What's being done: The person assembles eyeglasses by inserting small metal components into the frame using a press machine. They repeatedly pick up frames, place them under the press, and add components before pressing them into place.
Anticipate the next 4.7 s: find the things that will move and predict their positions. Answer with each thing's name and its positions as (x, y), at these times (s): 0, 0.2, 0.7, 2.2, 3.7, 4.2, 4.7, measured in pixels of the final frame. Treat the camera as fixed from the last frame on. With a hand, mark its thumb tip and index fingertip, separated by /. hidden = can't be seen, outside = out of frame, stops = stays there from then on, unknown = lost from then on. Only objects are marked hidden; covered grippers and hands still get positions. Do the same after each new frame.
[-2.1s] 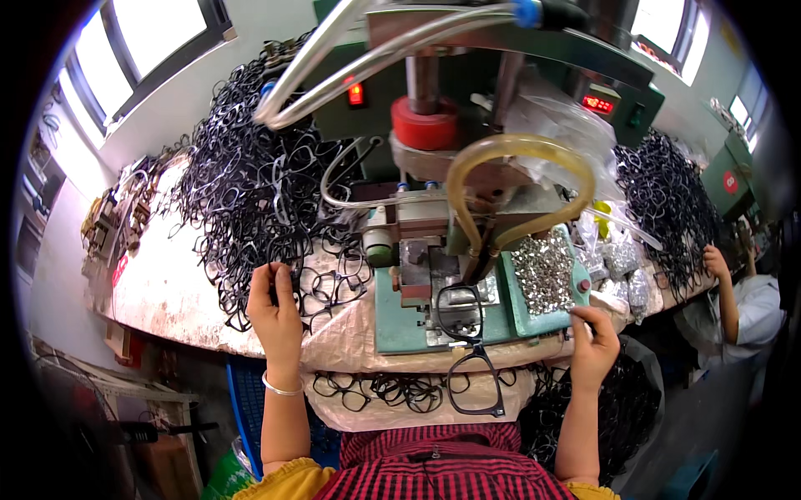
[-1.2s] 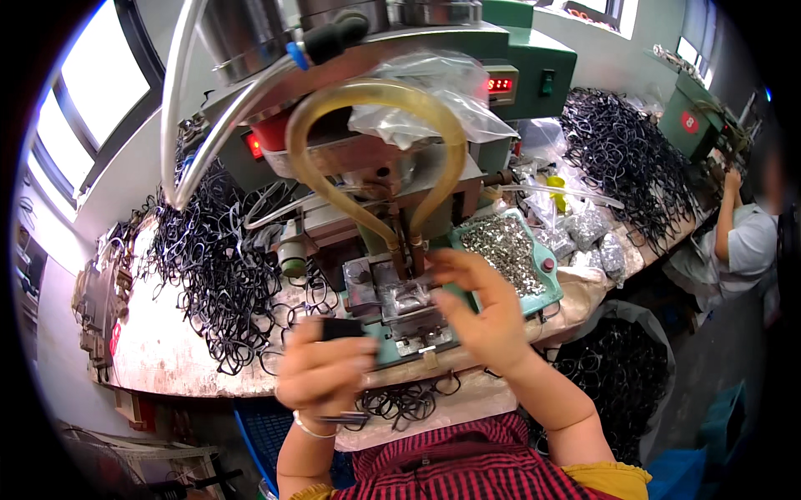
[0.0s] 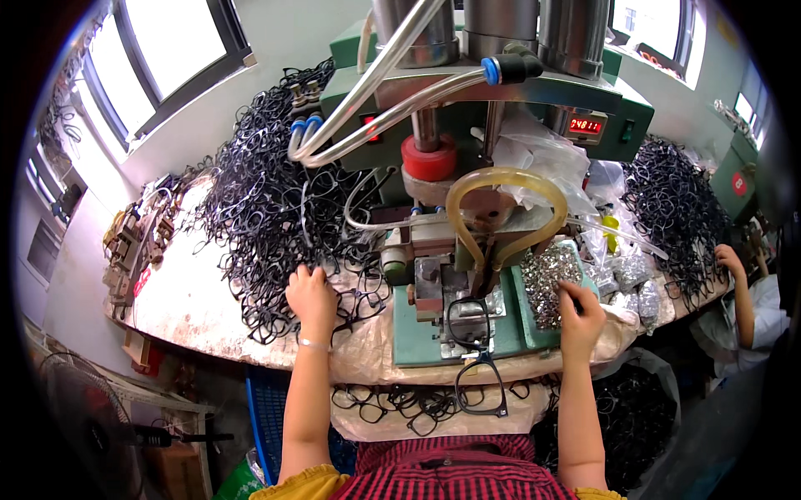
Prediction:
black eyeglass frame: hidden hidden (351, 302) (475, 355) (471, 357) hidden hidden
black eyeglass frame: hidden hidden hidden hidden hidden (417, 338) (468, 352)
left hand: (327, 285)/(324, 280) (337, 292)/(333, 293) (344, 290)/(347, 293) (474, 366)/(490, 357) (295, 288)/(298, 298) (431, 365)/(435, 356) (473, 365)/(486, 357)
right hand: (566, 295)/(564, 288) (592, 332)/(596, 325) (494, 293)/(512, 266) (536, 288)/(536, 277) (497, 289)/(504, 271) (499, 304)/(505, 269) (528, 270)/(531, 261)

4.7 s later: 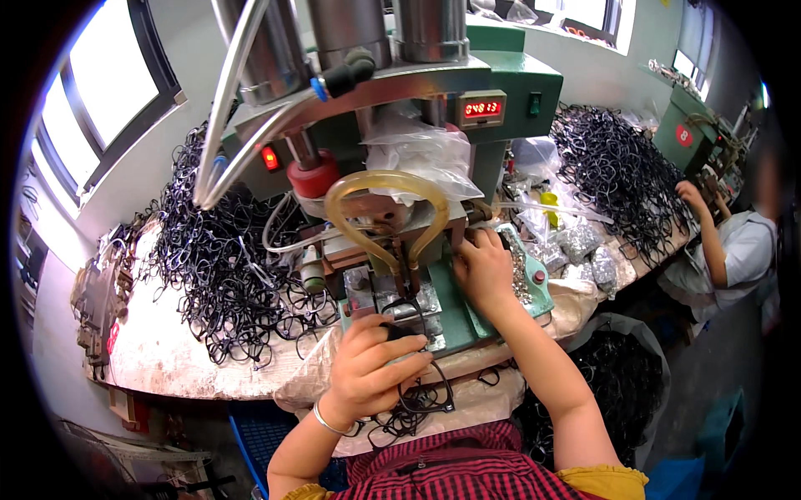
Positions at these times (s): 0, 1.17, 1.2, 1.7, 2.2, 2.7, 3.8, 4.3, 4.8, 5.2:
black eyeglass frame: hidden (272, 303) (281, 305) (282, 304) (416, 356) (429, 353) (425, 356) hidden hidden hidden
black eyeglass frame: hidden hidden hidden hidden hidden hidden (262, 296) (274, 307) (299, 344) (294, 271)
left hand: (417, 366)/(426, 357) (251, 278)/(263, 271) (258, 283)/(272, 277) (223, 302)/(265, 286) (423, 342)/(432, 358) (408, 369)/(430, 377) (262, 297)/(265, 301) (271, 311)/(277, 290) (311, 358)/(311, 342) (291, 290)/(294, 275)
right hand: (464, 261)/(465, 252) (481, 275)/(481, 267) (464, 274)/(463, 264) (410, 296)/(427, 255) (501, 280)/(506, 272) (494, 265)/(494, 258) (454, 289)/(453, 279) (415, 296)/(435, 247) (496, 278)/(501, 268) (507, 258)/(502, 259)

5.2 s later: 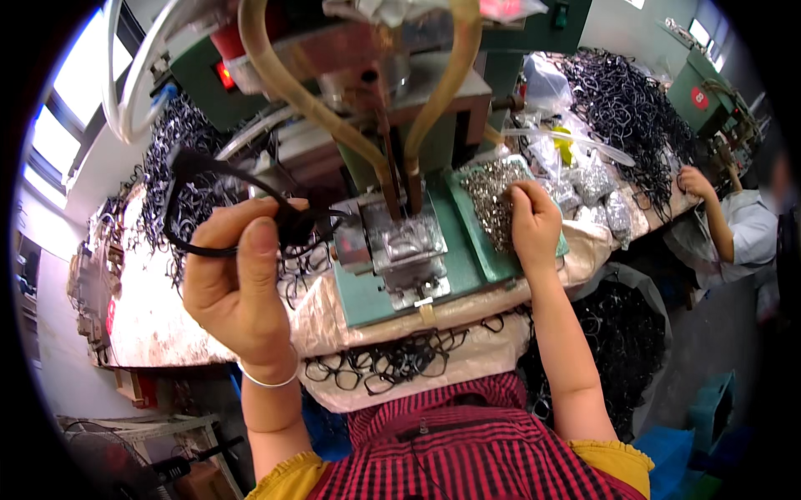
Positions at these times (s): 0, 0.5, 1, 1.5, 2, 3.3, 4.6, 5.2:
black eyeglass frame: (257, 210) (295, 266) (245, 230) (411, 282) (370, 302) hidden hidden hidden
left hand: (254, 234)/(258, 215) (254, 292)/(261, 272) (252, 258)/(256, 237) (419, 322)/(422, 306) (363, 319)/(350, 283) (242, 259)/(241, 245) (425, 284)/(443, 304) (264, 320)/(260, 319)
right hand: (518, 192)/(512, 193) (433, 225)/(440, 191) (406, 236)/(432, 176) (533, 232)/(540, 215) (471, 309)/(468, 301) (546, 281)/(546, 273) (511, 216)/(516, 209) (543, 211)/(541, 201)

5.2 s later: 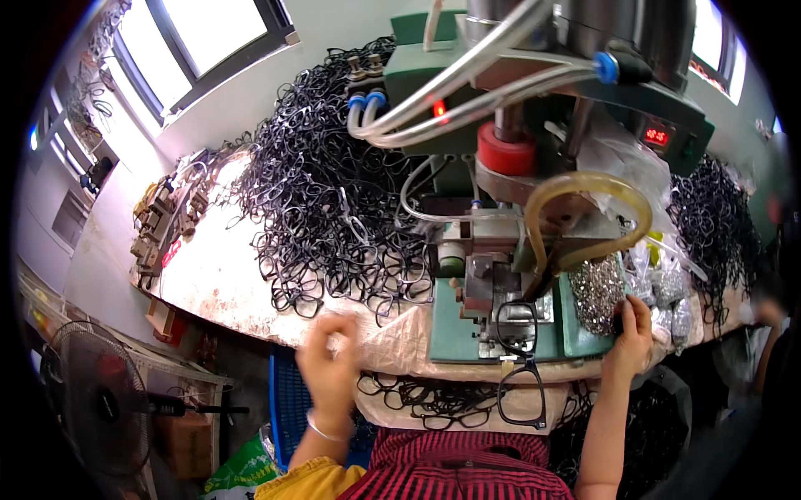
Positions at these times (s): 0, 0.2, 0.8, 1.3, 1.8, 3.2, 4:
black eyeglass frame: hidden hidden (349, 222) (364, 312) (510, 357) (517, 360) hidden
black eyeglass frame: hidden hidden hidden hidden hidden (344, 235) (513, 367)
left hand: (362, 327)/(359, 325) (333, 251)/(332, 247) (339, 210)/(352, 202) (339, 289)/(376, 294) (525, 340)/(529, 360) (349, 231)/(351, 235) (508, 370)/(510, 365)
right hand: (624, 303)/(625, 293) (592, 276)/(592, 267) (586, 322)/(591, 312) (533, 294)/(553, 258) (593, 303)/(598, 295) (589, 316)/(592, 308) (550, 324)/(557, 287)

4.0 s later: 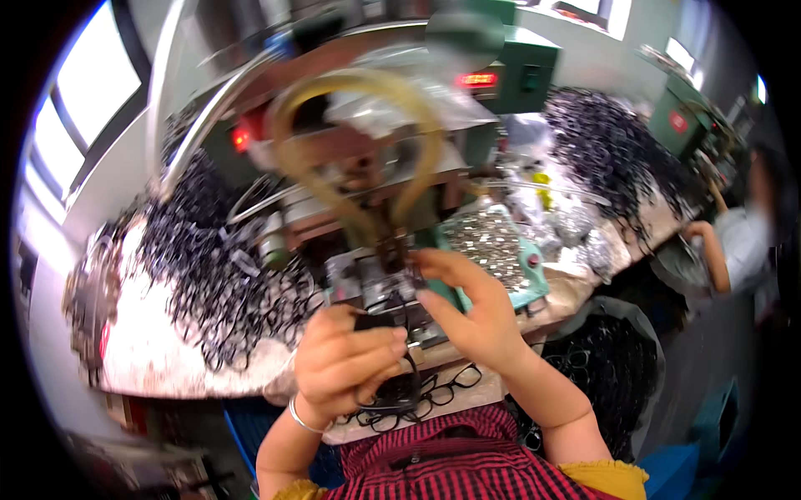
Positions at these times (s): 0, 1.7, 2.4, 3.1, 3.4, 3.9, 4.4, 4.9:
black eyeglass frame: hidden hidden (236, 300) (396, 341) (390, 346) (396, 344) stops
black eyeglass frame: hidden hidden hidden hidden hidden hidden (229, 273) (239, 309)
left hand: (384, 358)/(386, 351) (198, 265)/(204, 264) (211, 272)/(254, 245) (400, 321)/(422, 340) (383, 349)/(408, 349) (223, 266)/(216, 276) (219, 256)/(229, 271) (235, 321)/(240, 300)
right hand: (423, 300)/(417, 263) (411, 269)/(412, 253) (387, 287)/(402, 236) (476, 266)/(479, 258) (487, 247)/(485, 239) (465, 242)/(466, 234) (464, 286)/(462, 274) (392, 276)/(405, 241)

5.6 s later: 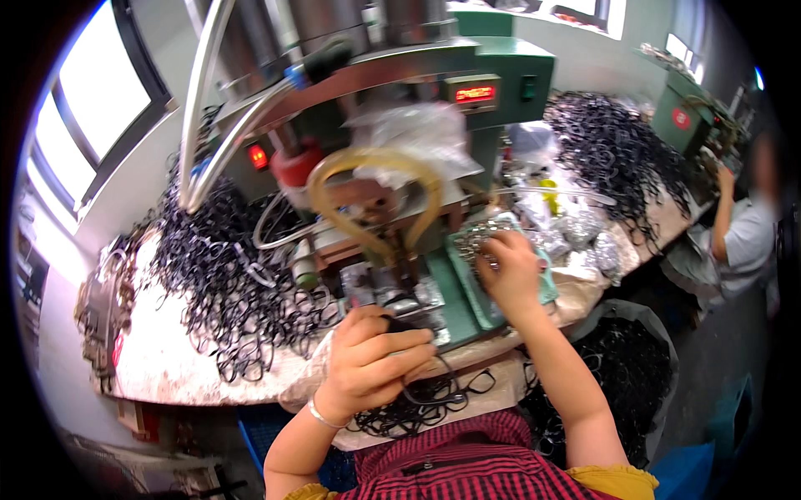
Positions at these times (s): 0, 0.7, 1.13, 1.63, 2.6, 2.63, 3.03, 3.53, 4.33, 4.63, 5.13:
black eyeglass frame: hidden hidden (254, 308) (299, 331) (434, 355) (434, 361) (423, 342) (423, 342) (423, 342) hidden hidden
black eyeglass frame: hidden hidden hidden hidden hidden hidden hidden hidden (277, 325) (268, 299) (422, 348)
left hand: (426, 361)/(427, 350) (270, 329)/(263, 326) (241, 288)/(252, 284) (254, 320)/(279, 323) (445, 327)/(460, 341) (435, 334)/(451, 345) (283, 324)/(278, 304) (271, 300)/(265, 288) (250, 329)/(260, 317) (285, 312)/(295, 295) (419, 364)/(432, 351)
right hand: (483, 260)/(486, 252) (499, 258)/(502, 251) (527, 300)/(529, 292) (425, 281)/(438, 246) (507, 268)/(508, 263) (497, 265)/(498, 259) (488, 250)/(489, 248) (523, 285)/(525, 276) (424, 284)/(439, 247) (419, 298)/(432, 253) (495, 274)/(495, 265)

